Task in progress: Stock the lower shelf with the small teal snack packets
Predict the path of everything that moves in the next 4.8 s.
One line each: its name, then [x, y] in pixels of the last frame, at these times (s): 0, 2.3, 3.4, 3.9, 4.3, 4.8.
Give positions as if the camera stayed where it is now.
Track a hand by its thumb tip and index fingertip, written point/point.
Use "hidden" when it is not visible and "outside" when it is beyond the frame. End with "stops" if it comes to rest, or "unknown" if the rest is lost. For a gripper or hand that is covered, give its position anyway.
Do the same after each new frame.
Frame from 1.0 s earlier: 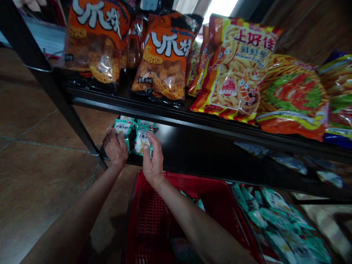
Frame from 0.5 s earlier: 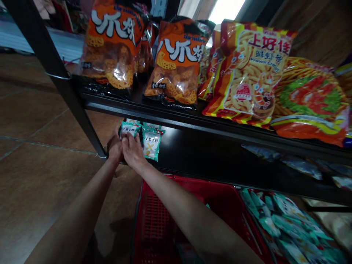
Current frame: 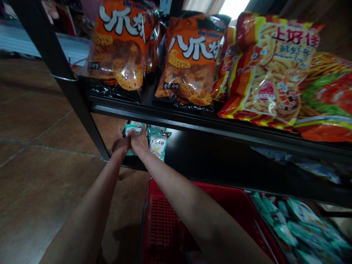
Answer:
small teal snack packet: [133, 136] [131, 143] [129, 141] [129, 143] [132, 141] [132, 144]
left hand: [132, 131]/[123, 127] [130, 129]/[128, 130] [127, 128]/[127, 129] [127, 127]/[125, 128] [129, 127]/[129, 131] [198, 197]/[201, 199]
right hand: [133, 130]/[142, 125] [135, 131]/[132, 131] [136, 129]/[137, 129] [134, 128]/[137, 125] [133, 142]/[138, 127] [229, 227]/[217, 204]

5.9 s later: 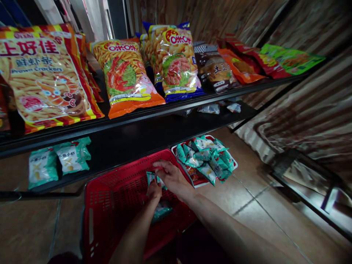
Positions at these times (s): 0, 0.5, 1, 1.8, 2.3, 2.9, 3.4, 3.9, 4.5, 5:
small teal snack packet: [160, 180] [162, 179] [162, 184] [137, 177] [133, 173] [134, 166] [140, 171] [142, 173] [143, 176] [133, 174]
right hand: [158, 170]/[153, 165] [168, 173]/[161, 170] [170, 178]/[164, 175] [137, 166]/[138, 159] [131, 172]/[132, 170] [140, 155]/[142, 155] [140, 153]/[141, 155] [140, 151]/[139, 152] [134, 158]/[133, 161] [135, 152]/[135, 146]

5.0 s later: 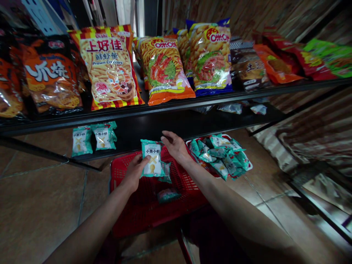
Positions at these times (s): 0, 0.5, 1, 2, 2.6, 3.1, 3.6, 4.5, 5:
small teal snack packet: [152, 158] [140, 150] [143, 155] [143, 155] [141, 150] [145, 146] [146, 149] [142, 146] [141, 152]
left hand: [152, 156]/[150, 155] [138, 151]/[137, 147] [128, 147]/[128, 146] [127, 145]/[125, 148] [128, 148]/[130, 147] [142, 156]/[140, 152] [141, 156]/[141, 155] [132, 144]/[136, 147] [125, 146]/[128, 148]
right hand: [162, 138]/[160, 134] [153, 154]/[155, 153] [156, 156]/[158, 153] [156, 156]/[158, 155] [155, 153]/[158, 152] [155, 152]/[158, 151] [154, 152]/[157, 150] [149, 166]/[143, 165] [142, 174]/[143, 175]

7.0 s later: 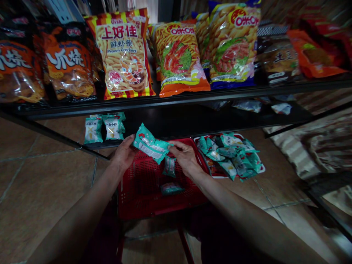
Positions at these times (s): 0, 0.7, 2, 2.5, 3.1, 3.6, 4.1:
small teal snack packet: [151, 144] [150, 148] [147, 152] [157, 142] [156, 144] [154, 146] [156, 144]
left hand: [136, 136]/[135, 136] [136, 138]/[133, 138] [140, 142]/[139, 141] [140, 142]/[140, 139] [139, 144]/[137, 143] [135, 139]/[136, 140] [139, 140]/[139, 143]
right hand: [168, 146]/[166, 144] [167, 147]/[168, 147] [162, 157]/[158, 157] [168, 146]/[172, 149] [168, 144]/[172, 149] [165, 149]/[169, 154] [163, 148]/[169, 153]

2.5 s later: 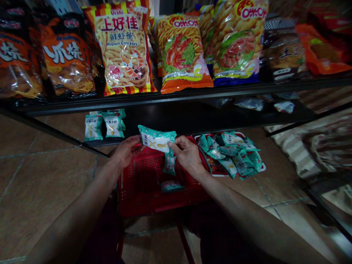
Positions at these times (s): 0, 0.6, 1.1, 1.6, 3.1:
small teal snack packet: [157, 139] [157, 142] [154, 143] [157, 142] [149, 147]
left hand: [140, 140]/[140, 137] [139, 141]/[138, 141] [136, 137]/[136, 137] [139, 138]/[139, 140] [147, 144]/[146, 141]
right hand: [169, 144]/[173, 146] [169, 142]/[173, 147] [165, 147]/[170, 152] [164, 146]/[169, 151] [153, 148]/[153, 144]

